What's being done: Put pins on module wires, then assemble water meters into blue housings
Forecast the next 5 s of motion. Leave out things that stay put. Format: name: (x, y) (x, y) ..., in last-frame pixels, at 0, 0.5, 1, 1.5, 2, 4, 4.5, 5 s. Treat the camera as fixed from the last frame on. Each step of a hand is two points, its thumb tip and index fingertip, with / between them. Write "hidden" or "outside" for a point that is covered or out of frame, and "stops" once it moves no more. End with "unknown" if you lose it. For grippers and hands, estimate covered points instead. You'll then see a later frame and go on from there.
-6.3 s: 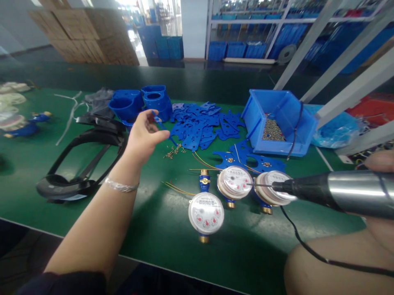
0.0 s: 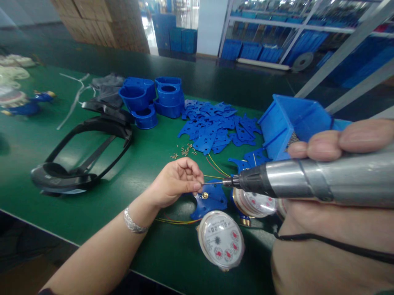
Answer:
left hand: (204, 188)/(197, 174) (206, 190)/(203, 175) (197, 173)/(192, 179) (204, 187)/(189, 193) (207, 188)/(193, 193) (206, 184)/(210, 167) (207, 189)/(214, 174) (201, 180)/(204, 177)

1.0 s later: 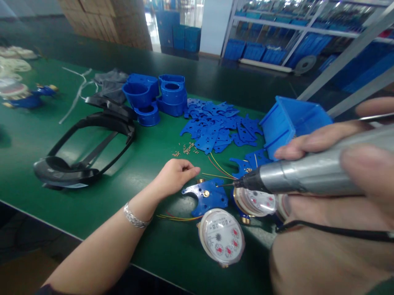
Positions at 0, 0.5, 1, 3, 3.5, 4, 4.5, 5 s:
left hand: (200, 171)/(195, 177) (207, 185)/(192, 190) (210, 186)/(195, 191) (210, 181)/(215, 165) (210, 187)/(218, 172) (205, 177)/(208, 175) (213, 185)/(210, 188) (213, 186)/(207, 189)

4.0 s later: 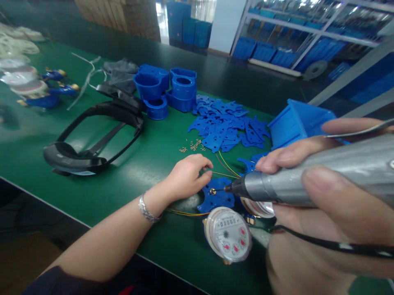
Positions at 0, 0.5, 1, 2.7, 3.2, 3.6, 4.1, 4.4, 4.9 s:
grey and black electric screwdriver: (325, 176) (310, 176) (286, 163) (285, 148) (302, 126) (307, 120) (310, 116) (305, 110) (305, 110)
left hand: (211, 172)/(213, 171) (217, 180)/(213, 183) (217, 181)/(211, 184) (217, 181)/(213, 183) (217, 178)/(213, 179) (217, 174)/(212, 176) (214, 173)/(209, 179) (216, 173)/(208, 184) (219, 182)/(213, 188)

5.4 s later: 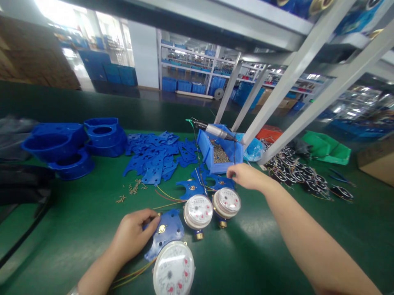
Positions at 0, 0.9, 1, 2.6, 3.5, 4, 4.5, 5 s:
white-dial water meter: (174, 269) (180, 271) (180, 270) (168, 265) (168, 265) (167, 240) (154, 213) (154, 213)
flat blue plastic plate: (166, 231) (166, 228) (165, 227) (166, 221) (166, 221) (166, 209) (172, 192) (172, 192)
blue plastic meter housing: (55, 142) (55, 142) (55, 142) hidden (264, 259) (292, 235) (316, 235) (310, 233)
left hand: (160, 217)/(159, 221) (187, 292)/(190, 246) (189, 286)/(191, 245) unknown
right hand: (235, 176)/(229, 178) (248, 220)/(248, 221) (248, 220)/(250, 221) (264, 207)/(262, 198) (286, 241)/(270, 218) (305, 235)/(292, 229) (303, 225)/(280, 215) (299, 224)/(276, 214)

